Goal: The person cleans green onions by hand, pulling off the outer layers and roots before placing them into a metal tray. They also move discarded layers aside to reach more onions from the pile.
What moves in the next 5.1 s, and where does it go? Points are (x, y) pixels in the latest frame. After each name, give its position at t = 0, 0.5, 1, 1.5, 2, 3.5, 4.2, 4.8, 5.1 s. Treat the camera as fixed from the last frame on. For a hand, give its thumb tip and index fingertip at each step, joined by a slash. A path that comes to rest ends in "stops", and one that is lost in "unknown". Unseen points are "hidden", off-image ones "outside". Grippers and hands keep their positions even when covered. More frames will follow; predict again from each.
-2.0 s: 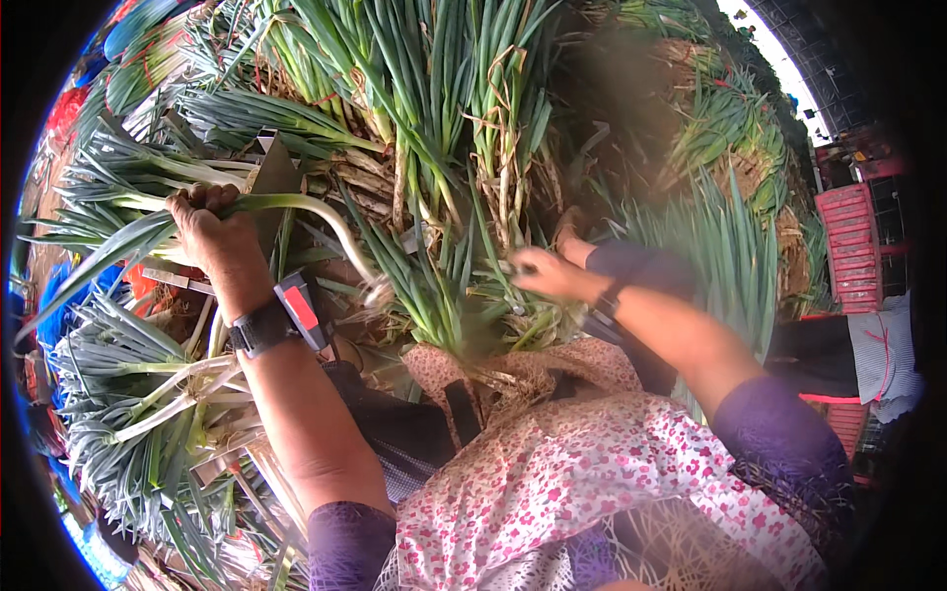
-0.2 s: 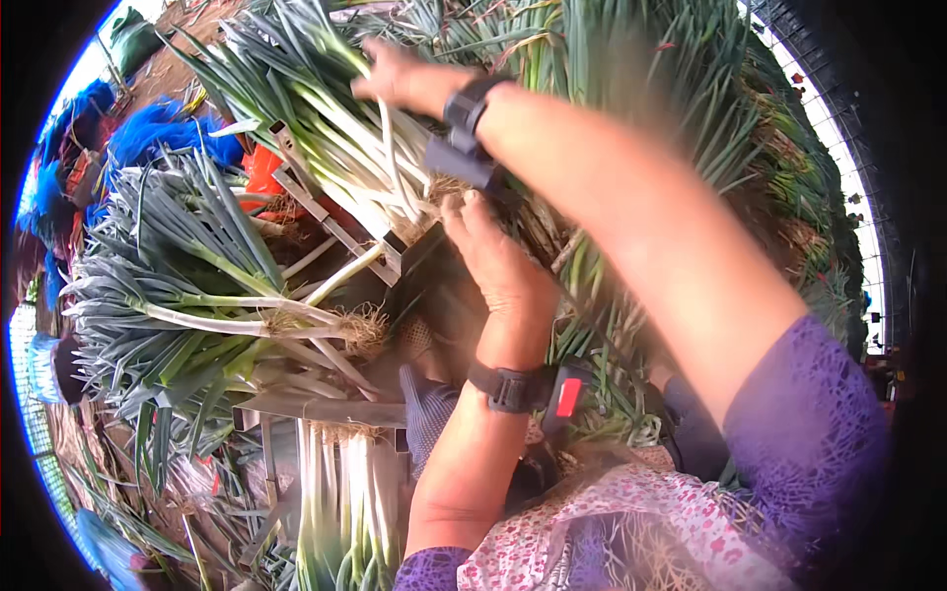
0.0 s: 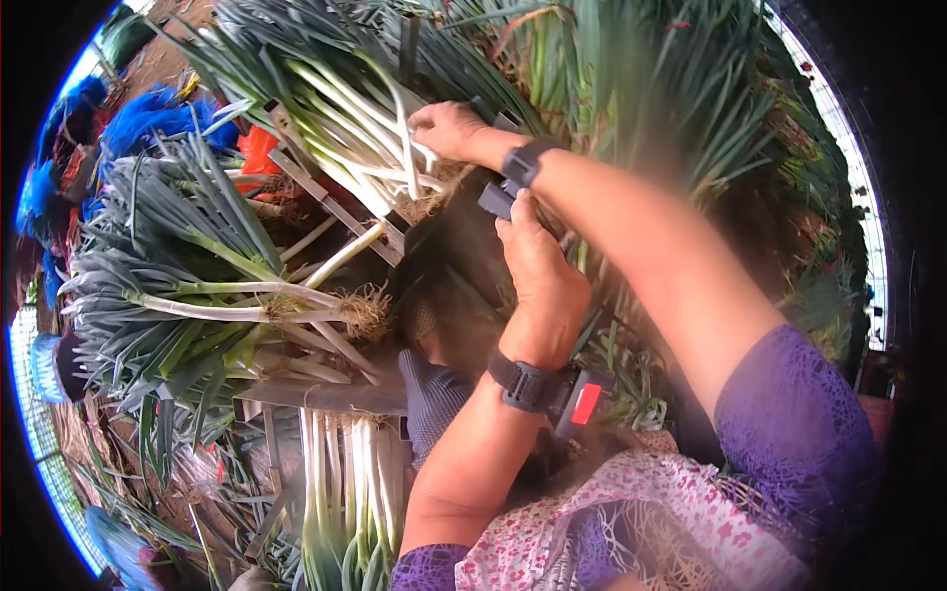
green onion with long leaves: (563, 354) (563, 354) (577, 330) (703, 302) (553, 202) (652, 239) (570, 194) (636, 232) (592, 218)
left hand: (510, 191)/(524, 188) (765, 442)/(772, 420) (687, 333)/(682, 329) (628, 289)/(624, 287) (596, 154)/(626, 156) (660, 234)/(664, 212) (582, 162)/(577, 151) (612, 179)/(638, 191) (605, 175)/(643, 191)
right hand: (413, 137)/(413, 119) (603, 363)/(602, 367) (519, 417)/(514, 408) (650, 369)/(640, 358) (610, 446)/(601, 425) (656, 281)/(657, 265) (643, 420)/(646, 414) (629, 356)/(603, 343) (653, 366)/(619, 365)

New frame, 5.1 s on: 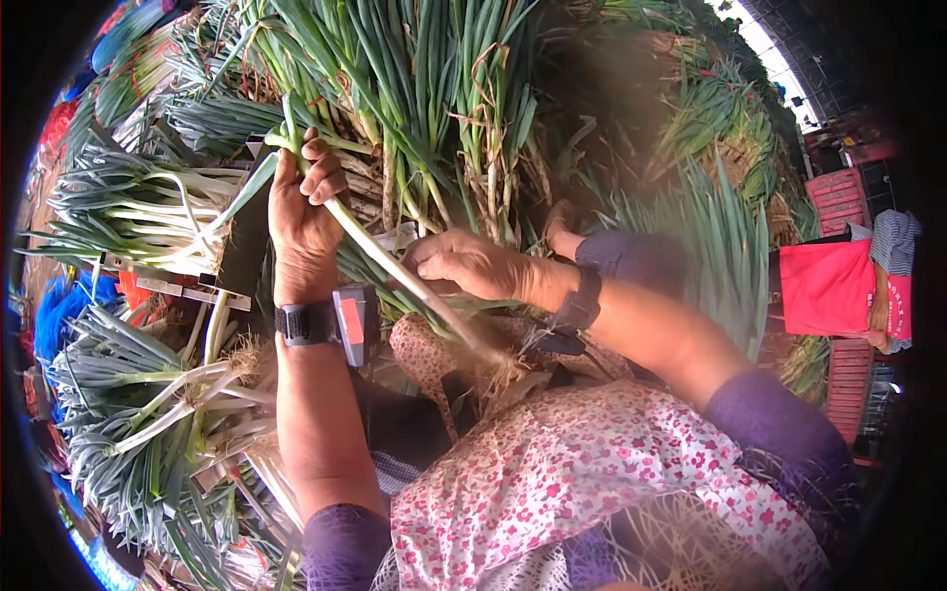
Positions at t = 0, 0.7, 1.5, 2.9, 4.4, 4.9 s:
green onion with long leaves: (314, 180) (292, 183) (325, 168) (249, 118) hidden hidden
green onion with forked leaves: (377, 284) (377, 284) (377, 284) hidden (408, 317) (411, 251)
left hand: (279, 147)/(309, 132) (253, 158)/(272, 148) (333, 144)/(333, 132) (308, 140)/(264, 118) (274, 182)/(280, 176) (332, 206)/(336, 206)
right hand: (422, 271)/(400, 289) (446, 285)/(439, 253) (417, 249)/(424, 242) (269, 150)/(269, 150) (458, 333)/(464, 332) (498, 308)/(503, 306)

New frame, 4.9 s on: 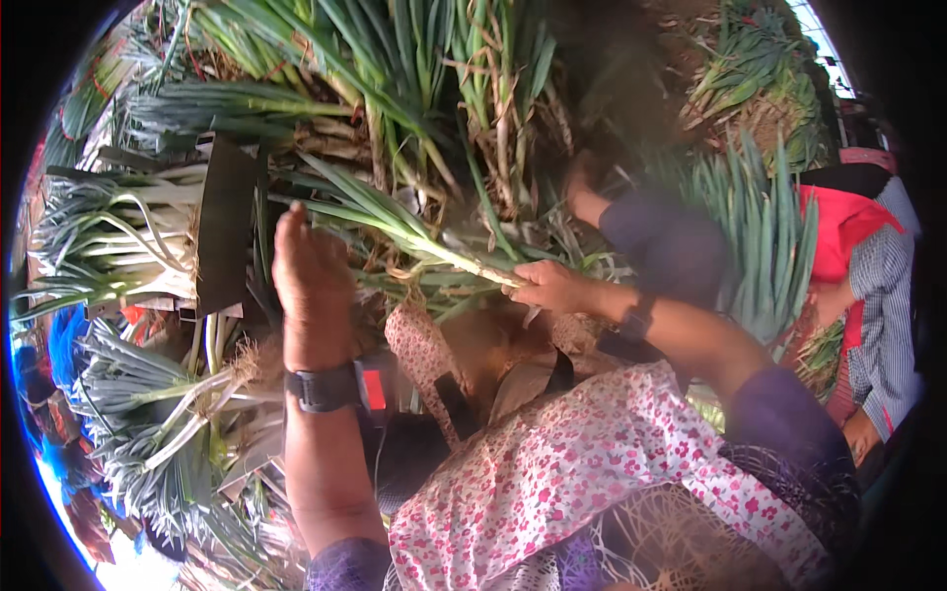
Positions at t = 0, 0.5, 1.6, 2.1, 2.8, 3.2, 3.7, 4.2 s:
green onion with forked leaves: (407, 236) (412, 268) (257, 224) (310, 227) (224, 236) (270, 197) (285, 204) (273, 192)
left hand: (299, 215)/(307, 205) (371, 204)/(374, 209) (224, 191)/(250, 172) (215, 216)/(305, 147) (167, 219)/(190, 179) (242, 188)/(276, 139) (223, 195)/(264, 128) (250, 172)/(260, 150)
right hand: (510, 302)/(516, 295) (530, 358)/(523, 334) (517, 315)/(515, 307) (357, 272)/(354, 237) (525, 287)/(533, 277) (331, 226)/(329, 225) (358, 237)/(354, 222) (359, 235)/(356, 208)

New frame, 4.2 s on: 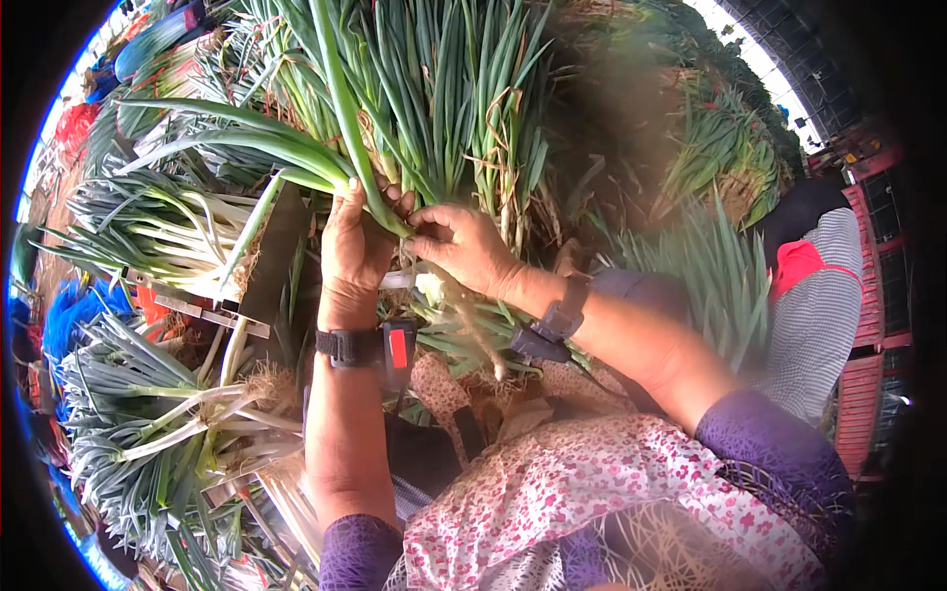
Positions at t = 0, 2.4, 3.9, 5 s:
green onion with forked leaves: (370, 199) (366, 192) (165, 224) hidden
left hand: (358, 182)/(365, 172) (349, 176)/(364, 163) (237, 245)/(194, 235) (369, 231)/(371, 227)
right hand: (417, 247)/(417, 229) (428, 271)/(421, 262) (271, 232)/(246, 210) (519, 293)/(521, 300)

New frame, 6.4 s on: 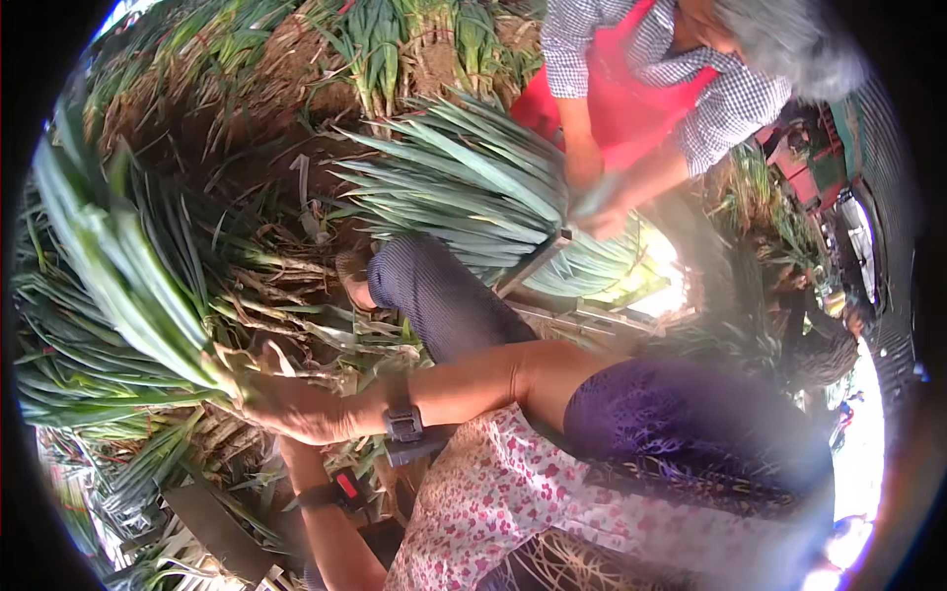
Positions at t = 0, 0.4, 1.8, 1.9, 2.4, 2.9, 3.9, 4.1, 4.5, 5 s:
thick green onion: (200, 362) (230, 316) (182, 496) (206, 490) (239, 485) (197, 560) (190, 537) (201, 526) (198, 524) (189, 532)
green onion with dry brown leaf: (215, 347) (220, 320) (284, 343) stops
left hand: (273, 377)/(283, 368) (282, 459)/(273, 446) (121, 525)/(126, 484) (151, 498)/(147, 465) (209, 461)/(207, 444) (177, 569)/(178, 557) (191, 505)/(192, 486) (199, 491)/(202, 476) (194, 491)/(194, 482) (197, 501)/(192, 493)
right hand: (246, 403)/(235, 377) (223, 388)/(228, 391) (337, 413)/(301, 382) (282, 450)/(239, 407) (268, 453)/(252, 446) (422, 433)/(427, 430) (325, 480)/(293, 464) (303, 480)/(288, 466) (279, 465)/(283, 460) (368, 419)/(340, 409)

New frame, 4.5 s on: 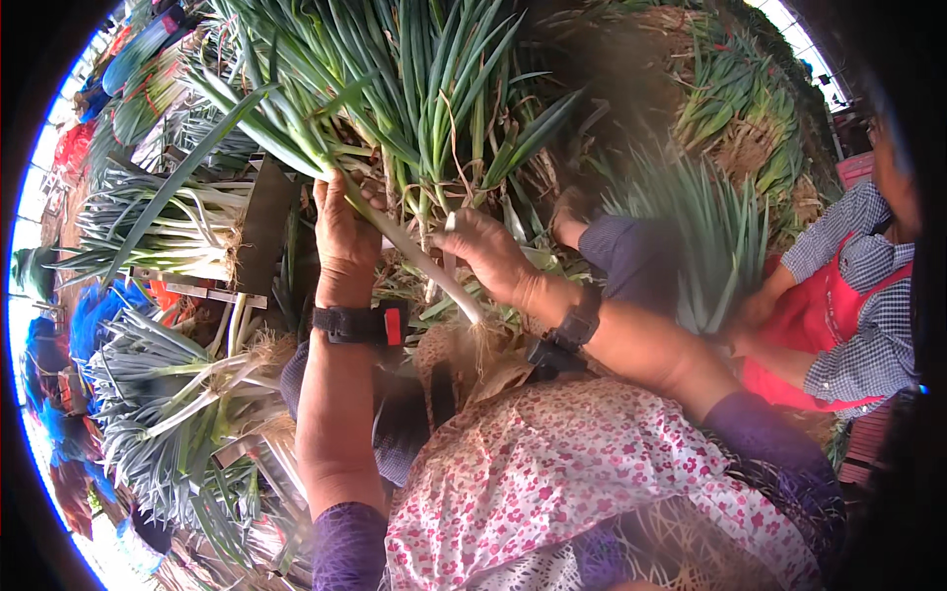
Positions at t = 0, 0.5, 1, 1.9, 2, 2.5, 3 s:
thick green onion: (337, 180) (286, 185) (83, 179) (153, 255) (158, 246) (168, 210) (168, 210)
green onion with dry brown leaf: (473, 192) (473, 192) (473, 192) (473, 192) (473, 192) (473, 192) (453, 196)
left hand: (330, 172)/(336, 169) (305, 186)/(304, 178) (324, 188)/(338, 178) (355, 186)/(372, 173) (372, 178)/(391, 165) (372, 217)/(371, 209) (336, 215)/(344, 209)
right hand: (436, 239)/(440, 241) (510, 296)/(501, 266) (167, 101)/(180, 102) (214, 256)/(218, 239) (223, 247)/(223, 234) (451, 137)/(452, 147) (444, 221)/(447, 224)

